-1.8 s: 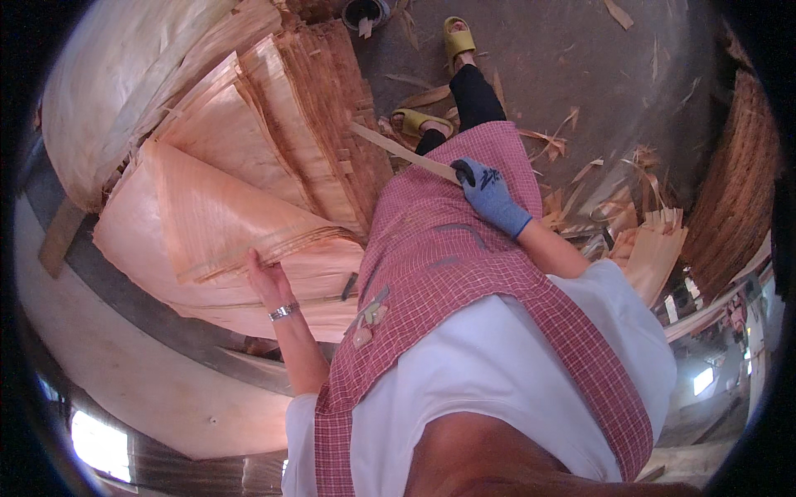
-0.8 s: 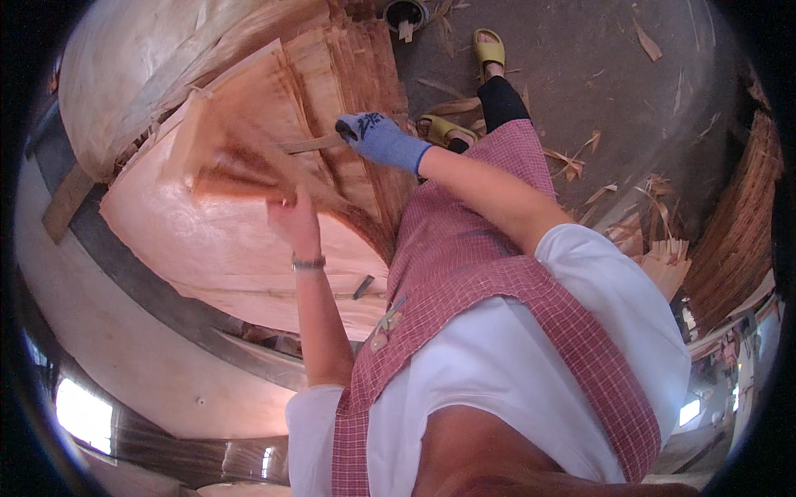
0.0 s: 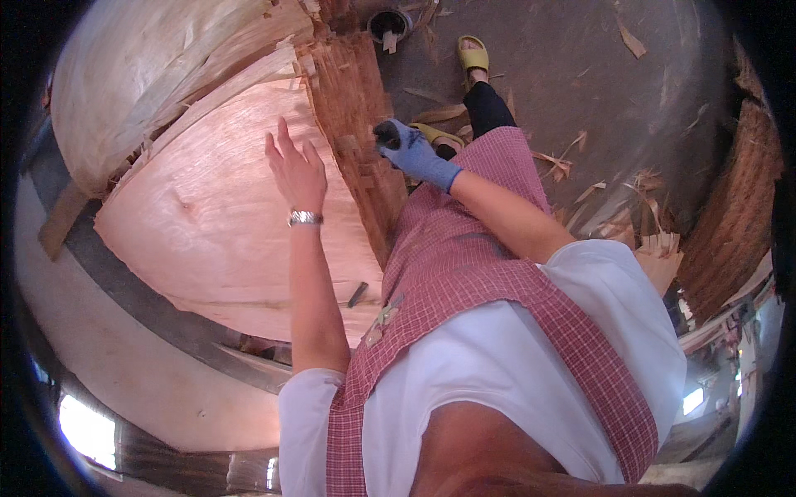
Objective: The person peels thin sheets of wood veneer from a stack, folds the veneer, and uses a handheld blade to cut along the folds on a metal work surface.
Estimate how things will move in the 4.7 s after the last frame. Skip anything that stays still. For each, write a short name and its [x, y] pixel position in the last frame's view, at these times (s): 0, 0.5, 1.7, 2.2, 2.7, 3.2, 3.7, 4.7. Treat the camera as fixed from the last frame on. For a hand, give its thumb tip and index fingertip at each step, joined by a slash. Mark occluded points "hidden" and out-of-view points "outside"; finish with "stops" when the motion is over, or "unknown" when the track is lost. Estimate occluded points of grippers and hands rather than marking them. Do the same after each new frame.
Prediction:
long bamboo stick: [358, 139] hidden [297, 344] [380, 413] [395, 415] [410, 422] [420, 413] [426, 397]
small handheld blade: hidden hidden hidden [407, 392] [420, 403] [428, 409] [436, 404] [438, 388]
large wood veneer sheet: hidden hidden hidden [407, 408] [407, 408] [407, 408] [407, 408] [425, 392]
left hand: [310, 138]/[283, 120] [311, 194]/[310, 191] [455, 408]/[455, 403] [488, 397]/[489, 391] [471, 411]/[471, 408] [501, 379]/[503, 378] [467, 401]/[468, 398] [450, 400]/[452, 400]
right hand: [379, 147]/[381, 131] [418, 213]/[414, 200] [360, 314]/[368, 310] [406, 393]/[411, 391] [429, 395]/[431, 394] [430, 410]/[432, 408] [437, 404]/[439, 403] [440, 388]/[436, 388]

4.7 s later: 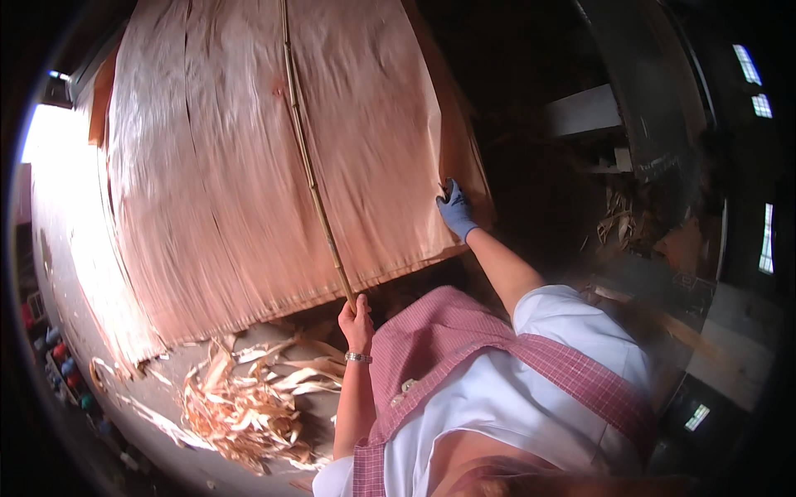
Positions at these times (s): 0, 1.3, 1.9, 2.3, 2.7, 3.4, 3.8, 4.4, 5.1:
long bamboo stick: [306, 155] [399, 141] hidden hidden hidden hidden hidden [642, 72] [656, 78]
large wood veneer sheet: [280, 162] [325, 143] [570, 88] [638, 50] [642, 33] [651, 43] [648, 43] [667, 53] [680, 66]
left hand: [361, 294]/[366, 308] [400, 305]/[405, 299] [488, 205]/[486, 207] [581, 124]/[579, 128] [609, 94]/[609, 99] [597, 104]/[593, 109] [587, 108]/[584, 115] [606, 110]/[593, 113] [597, 108]/[586, 113]
right hand: [437, 198]/[449, 177] [443, 255]/[447, 247] [611, 230]/[610, 218] [660, 166]/[659, 164] [663, 136]/[660, 134] [660, 131]/[656, 137] [648, 150]/[647, 150] [656, 152]/[653, 155] [671, 154]/[670, 155]

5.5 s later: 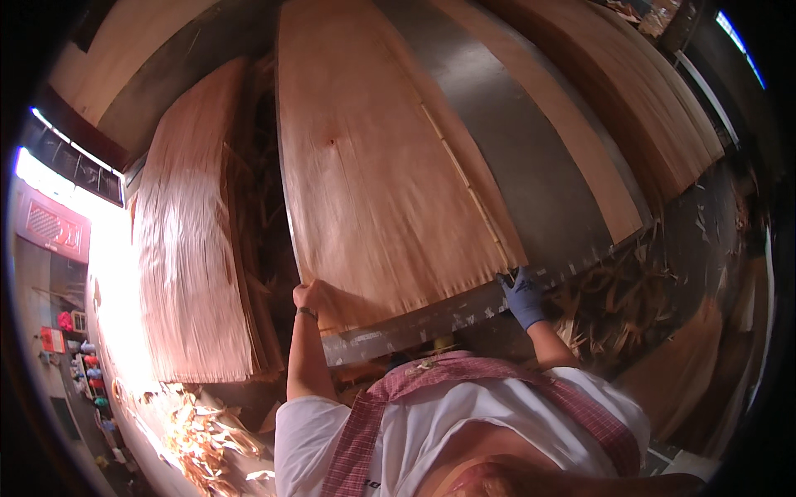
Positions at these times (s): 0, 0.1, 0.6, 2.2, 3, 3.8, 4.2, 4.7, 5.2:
long bamboo stick: [463, 174] [466, 176] [468, 191] [174, 289] [167, 294] [134, 316] [118, 329] [131, 331] [124, 334]
small handheld blade: hidden hidden hidden [245, 348] [222, 347] [172, 356] [204, 362] [250, 367] [243, 365]
large wood veneer sheet: [373, 162] [370, 166] [361, 235] [163, 320] stops
large wood veneer sheet: [187, 236] [187, 236] [187, 236] [187, 236] [175, 297] [180, 325] [157, 343] [177, 344] [166, 346]
left hand: [319, 280]/[314, 288] [317, 282]/[314, 288] [306, 297]/[303, 302] [191, 379]/[197, 385] [180, 374]/[184, 382] [180, 382]/[183, 382] [115, 365]/[120, 366] [130, 368]/[134, 371] [123, 366]/[126, 369]
right hand: [503, 277]/[520, 268] [504, 276]/[520, 268] [505, 281]/[516, 281] [244, 351]/[249, 349] [220, 355]/[226, 347] [167, 363]/[173, 355] [221, 387]/[229, 385] [243, 368]/[254, 365] [239, 369]/[246, 366]

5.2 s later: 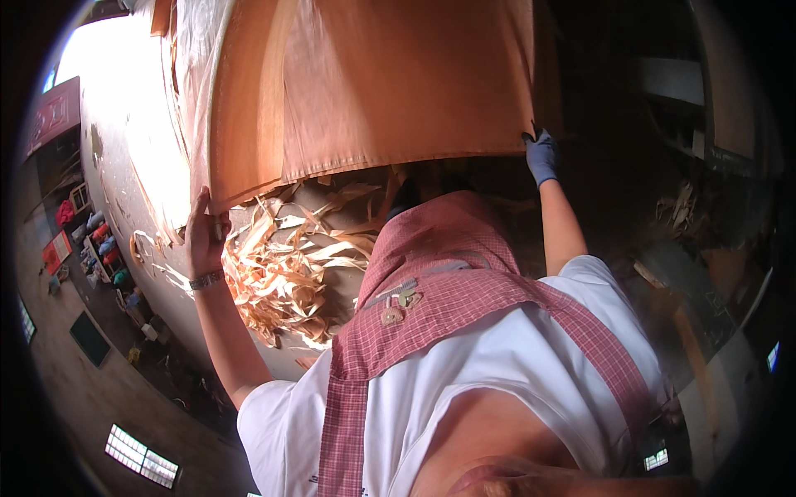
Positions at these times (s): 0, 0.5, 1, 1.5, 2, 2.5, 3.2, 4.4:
long bamboo stick: [211, 93] [253, 51] [253, 11] outside [194, 12] [253, 26] hidden [291, 97]
small handheld blade: [534, 128] [517, 136] [524, 134] [369, 99] [391, 124] [404, 132] [435, 149] [547, 91]
large wood veneer sheet: [373, 87] [391, 51] [384, 10] outside outside outside outside outside
left hand: [204, 188]/[213, 195] [245, 175]/[251, 179] [230, 184]/[237, 185] [324, 158]/[331, 171] [233, 185]/[245, 188] [289, 174]/[284, 178] [313, 164]/[307, 168] [353, 253]/[354, 265]
right hand: [525, 134]/[534, 130] [513, 140]/[524, 134] [522, 134]/[540, 131] [355, 105]/[372, 99] [382, 129]/[396, 125] [392, 136]/[405, 135] [425, 154]/[435, 151] [540, 91]/[562, 91]

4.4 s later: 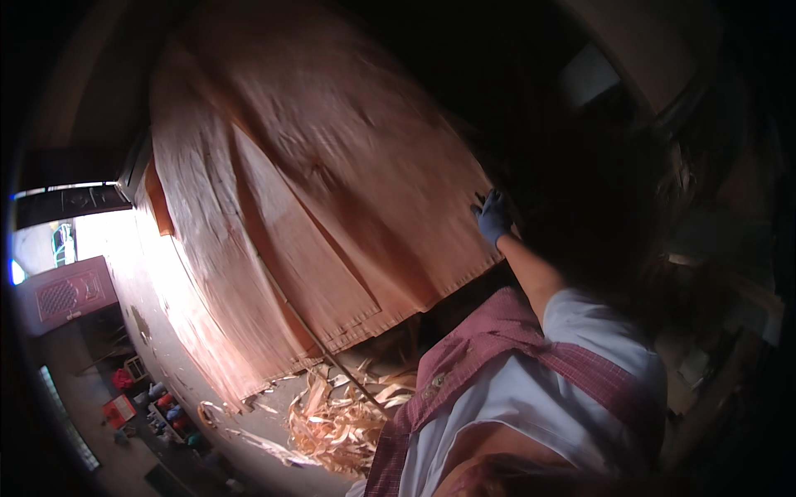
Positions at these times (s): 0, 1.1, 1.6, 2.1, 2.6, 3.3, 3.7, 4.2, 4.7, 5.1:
long bamboo stick: [289, 304] [337, 195] [435, 231] [561, 280] hidden hidden hidden hidden [700, 63] [700, 63]
small handheld blade: [479, 199] [424, 244] hidden hidden hidden [709, 64] [704, 34] [693, 27] [684, 33] [682, 32]
large wood veneer sheet: [348, 174] [336, 190] [328, 179] [385, 176] [559, 77] outside outside outside outside outside
left hand: [383, 405]/[388, 413] [429, 316]/[433, 326] [470, 314]/[458, 307] [532, 310]/[540, 305] [554, 197]/[558, 204] [642, 55]/[641, 60] [658, 21]/[658, 26] [657, 17]/[657, 22] [647, 23]/[646, 27] [650, 26]/[648, 30]
right hand: [473, 204]/[491, 189] [420, 254]/[417, 224] [377, 310]/[367, 281] [520, 232]/[528, 228] [678, 178]/[678, 176] [709, 67]/[710, 67] [704, 35]/[704, 35] [693, 28]/[690, 27] [684, 35]/[682, 35] [683, 33]/[682, 34]

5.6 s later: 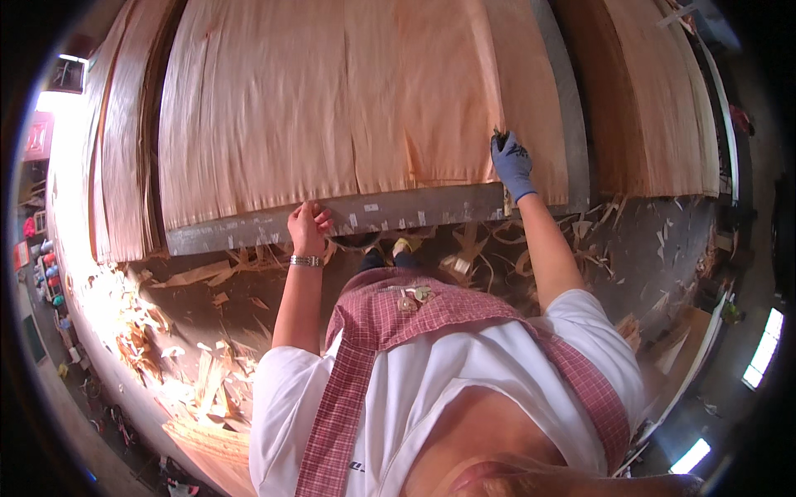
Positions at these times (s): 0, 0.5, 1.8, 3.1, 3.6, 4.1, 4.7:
long bamboo stick: [506, 199] [506, 202] [501, 215] [492, 199] [505, 198] [529, 202] [488, 69]
large wood veneer sheet: [423, 93] [422, 97] [420, 110] [437, 32] [445, 34] [454, 28] [474, 41]
left hand: [308, 198]/[310, 203] [319, 191]/[321, 197] [323, 201]/[322, 211] [377, 182]/[369, 148] [377, 182]/[370, 149] [372, 183]/[367, 149] [383, 169]/[370, 139]
right hand: [494, 138]/[507, 138] [493, 137]/[505, 137] [489, 150]/[502, 149] [486, 213]/[498, 209] [499, 205]/[511, 202] [522, 221]/[532, 220] [499, 185]/[506, 186]

